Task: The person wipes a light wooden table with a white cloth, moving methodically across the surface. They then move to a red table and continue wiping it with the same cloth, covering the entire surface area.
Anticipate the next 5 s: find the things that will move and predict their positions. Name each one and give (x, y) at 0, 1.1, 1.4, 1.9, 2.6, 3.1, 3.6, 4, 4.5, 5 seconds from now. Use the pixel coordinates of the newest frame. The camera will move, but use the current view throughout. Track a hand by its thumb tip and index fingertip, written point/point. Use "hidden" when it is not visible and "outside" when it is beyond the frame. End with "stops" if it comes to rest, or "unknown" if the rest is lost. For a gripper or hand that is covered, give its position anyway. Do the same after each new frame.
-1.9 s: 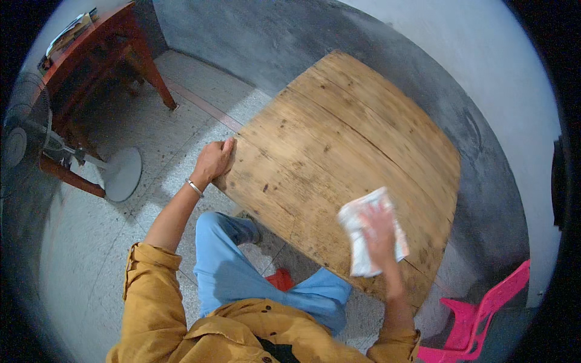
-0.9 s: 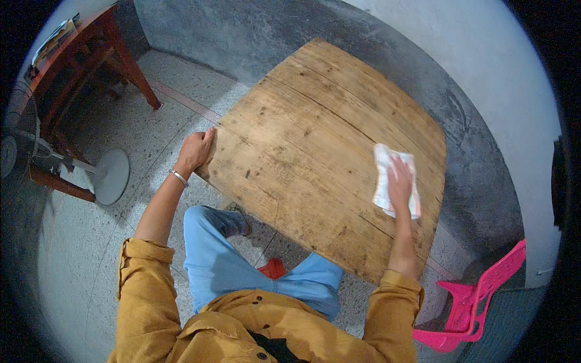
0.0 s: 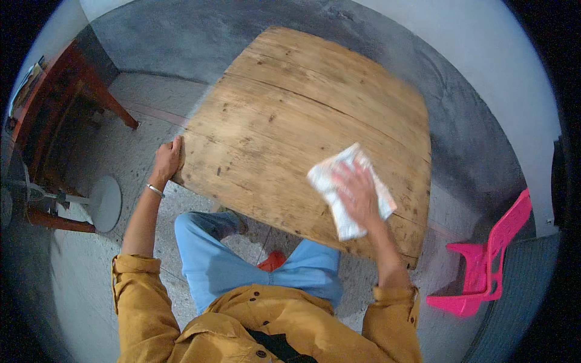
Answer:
white cloth with peach stripes: (350, 191) (420, 207) (395, 218) (421, 182) (413, 232) (315, 225) (370, 245) (233, 188) (213, 126) (288, 76)
left hand: (179, 136)/(177, 151) (180, 134)/(177, 152) (178, 135)/(175, 151) (176, 136)/(173, 154) (174, 135)/(169, 152) (177, 133)/(172, 148) (180, 136)/(175, 151) (173, 134)/(181, 143) (166, 134)/(164, 125) (202, 141)/(193, 125)
right hand: (343, 190)/(339, 174) (414, 200)/(419, 187) (390, 211)/(392, 196) (422, 174)/(424, 165) (419, 227)/(423, 216) (307, 236)/(303, 220) (360, 260)/(352, 247) (223, 207)/(201, 190) (194, 125)/(191, 116) (276, 70)/(278, 61)

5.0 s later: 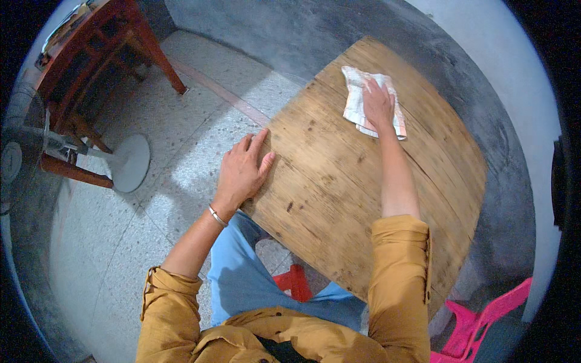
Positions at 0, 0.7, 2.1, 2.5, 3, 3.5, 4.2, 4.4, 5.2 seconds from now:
white cloth with peach stripes: (372, 102) (384, 194) (388, 271) (451, 222) (390, 292) (460, 231) (398, 270) (399, 270) (357, 167)
left hand: (270, 155)/(262, 131) (266, 152)/(261, 130) (363, 195)/(371, 175) (361, 195)/(367, 174) unknown
right hand: (362, 91)/(365, 81) (375, 190)/(372, 171) (373, 280)/(381, 267) (446, 215)/(451, 210) (379, 298)/(385, 289) (460, 229)/(466, 225) (401, 269)/(409, 258) (452, 271)/(456, 264) (444, 267)/(451, 263)

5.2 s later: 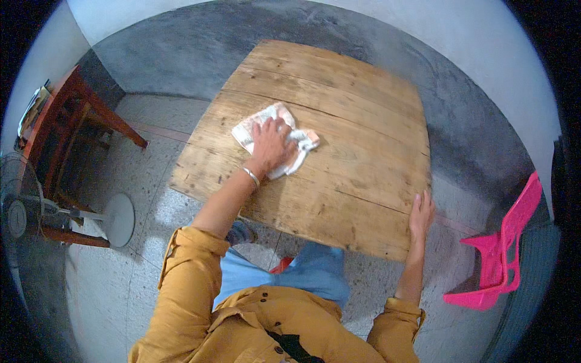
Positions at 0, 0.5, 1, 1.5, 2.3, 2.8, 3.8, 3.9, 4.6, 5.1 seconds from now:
white cloth with peach stripes: (274, 138) (247, 181) (209, 188) (211, 130) (241, 100) (242, 120) (269, 100) (282, 101) (247, 117) (236, 186)
left hand: (296, 145)/(290, 129) (261, 196)/(262, 177) (227, 199)/(223, 183) (230, 129)/(221, 119) (259, 100)/(245, 84) (257, 126)/(254, 106) (289, 108)/(286, 91) (298, 108)/(295, 92) (263, 124)/(262, 105) (247, 209)/(252, 186)

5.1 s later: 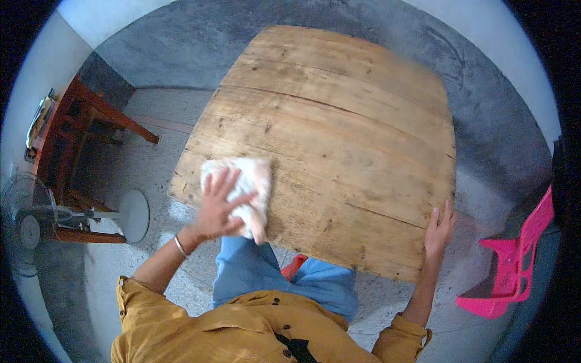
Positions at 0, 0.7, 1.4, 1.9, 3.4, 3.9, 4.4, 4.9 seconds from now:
white cloth with peach stripes: (236, 195) (335, 203) (332, 226) (355, 126) (343, 199) (394, 174) (416, 132) (412, 240)
left hand: (248, 220)/(254, 193) (334, 235)/(354, 213) (325, 257)/(349, 240) (371, 142)/(375, 121) (339, 226)/(358, 208) (383, 183)/(394, 156) (322, 193)/(324, 162) (322, 190)/(326, 161)
right hand: (436, 209)/(448, 200) (435, 209)/(447, 201) (434, 208)/(448, 199) (435, 209)/(447, 200) (460, 215)/(459, 204) (423, 201)/(443, 187) (398, 132)/(404, 117) (389, 252)/(401, 232)

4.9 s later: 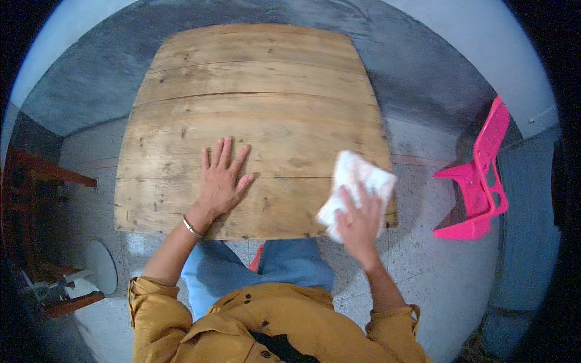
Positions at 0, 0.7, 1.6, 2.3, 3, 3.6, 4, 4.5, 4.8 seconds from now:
white cloth with peach stripes: (357, 194) (355, 201) (274, 211) (163, 138) (152, 143) (153, 179) (157, 172) (109, 155) (19, 144)
left hand: (251, 175)/(246, 146) (250, 173)/(246, 145) (128, 200)/(120, 190) (129, 197)/(136, 189) (140, 201)/(141, 192) (106, 279)/(107, 274) (91, 296)/(93, 295) (63, 282)/(65, 289) (60, 286)/(65, 295)
right hand: (339, 212)/(343, 190) (350, 208)/(358, 189) (282, 236)/(260, 214) (161, 145)/(150, 132) (151, 149)/(146, 142) (152, 181)/(143, 170) (152, 182)/(152, 176) (106, 149)/(111, 147) (19, 138)/(19, 135)

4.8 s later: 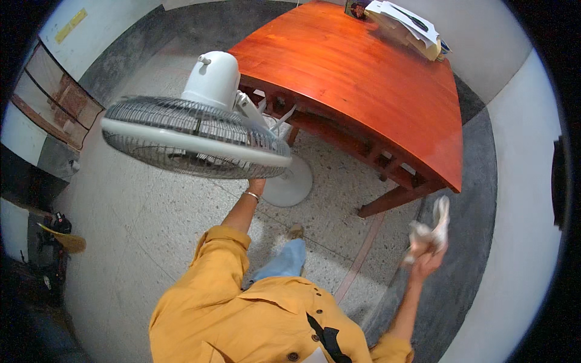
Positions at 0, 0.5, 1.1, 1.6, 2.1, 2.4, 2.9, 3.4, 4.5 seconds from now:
white cloth with peach stripes: (428, 233) (426, 141) (417, 128) (401, 127) (380, 101) (400, 112) (349, 114) (317, 92) (440, 125)
white pedestal fan: (202, 129) (199, 141) (190, 150) (201, 131) stops
left hand: (266, 162)/(257, 155) (271, 145)/(260, 142) (265, 148)/(254, 151) (289, 160)/(289, 162) (349, 96)/(349, 90) (345, 96)/(340, 91) (339, 125)/(339, 113) (361, 126)/(365, 115) (357, 107)/(351, 88)
right hand: (432, 245)/(440, 236) (427, 143)/(431, 134) (415, 133)/(411, 120) (398, 139)/(390, 120) (373, 109)/(367, 93) (395, 117)/(388, 103) (349, 124)/(336, 114) (313, 102)/(302, 88) (432, 127)/(435, 113)

